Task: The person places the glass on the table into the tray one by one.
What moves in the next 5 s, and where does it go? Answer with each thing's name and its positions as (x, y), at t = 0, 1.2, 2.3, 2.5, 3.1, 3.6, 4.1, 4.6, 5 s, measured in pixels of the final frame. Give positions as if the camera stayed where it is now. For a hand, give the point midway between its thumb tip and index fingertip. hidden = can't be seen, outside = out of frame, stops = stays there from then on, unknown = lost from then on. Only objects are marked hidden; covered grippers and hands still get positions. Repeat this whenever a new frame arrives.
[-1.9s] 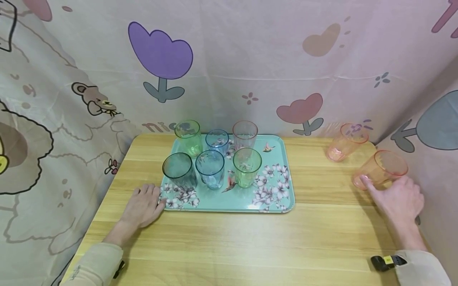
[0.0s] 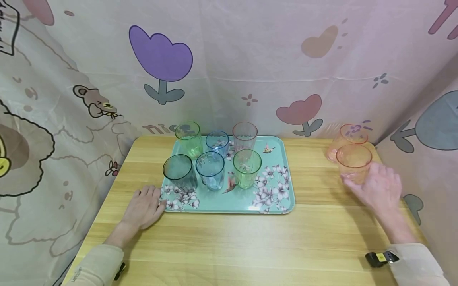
transparent orange-pink glass: (354, 163) (318, 156) (296, 141) (293, 141) (276, 139) (271, 139) stops
right hand: (356, 179) (323, 167) (296, 152) (290, 149) (274, 147) (269, 146) (269, 145) (269, 146) (274, 146)

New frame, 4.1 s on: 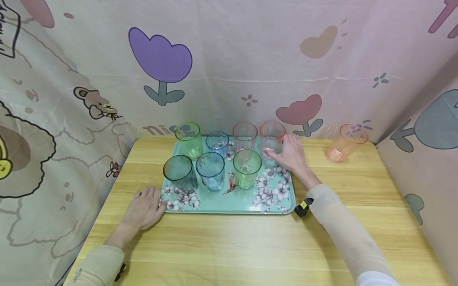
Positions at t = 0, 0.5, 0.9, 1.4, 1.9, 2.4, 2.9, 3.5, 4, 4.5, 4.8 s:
right hand: (269, 146) (269, 146) (275, 146) (286, 150) (306, 159) (325, 165) (343, 165) (351, 154) (346, 152) (344, 151) (341, 150)

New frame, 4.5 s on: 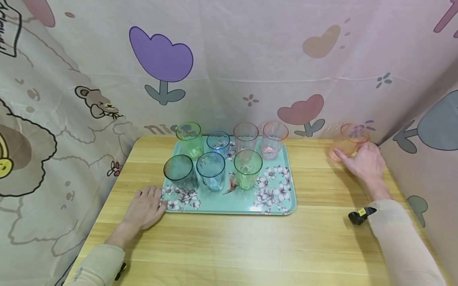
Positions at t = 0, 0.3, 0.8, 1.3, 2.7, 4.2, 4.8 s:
transparent orange-pink glass: (348, 142) (345, 141) (341, 141) (339, 143) (333, 153) (295, 163) (282, 169)
right hand: (346, 152) (343, 151) (341, 150) (342, 152) (330, 160) (289, 171) (278, 178)

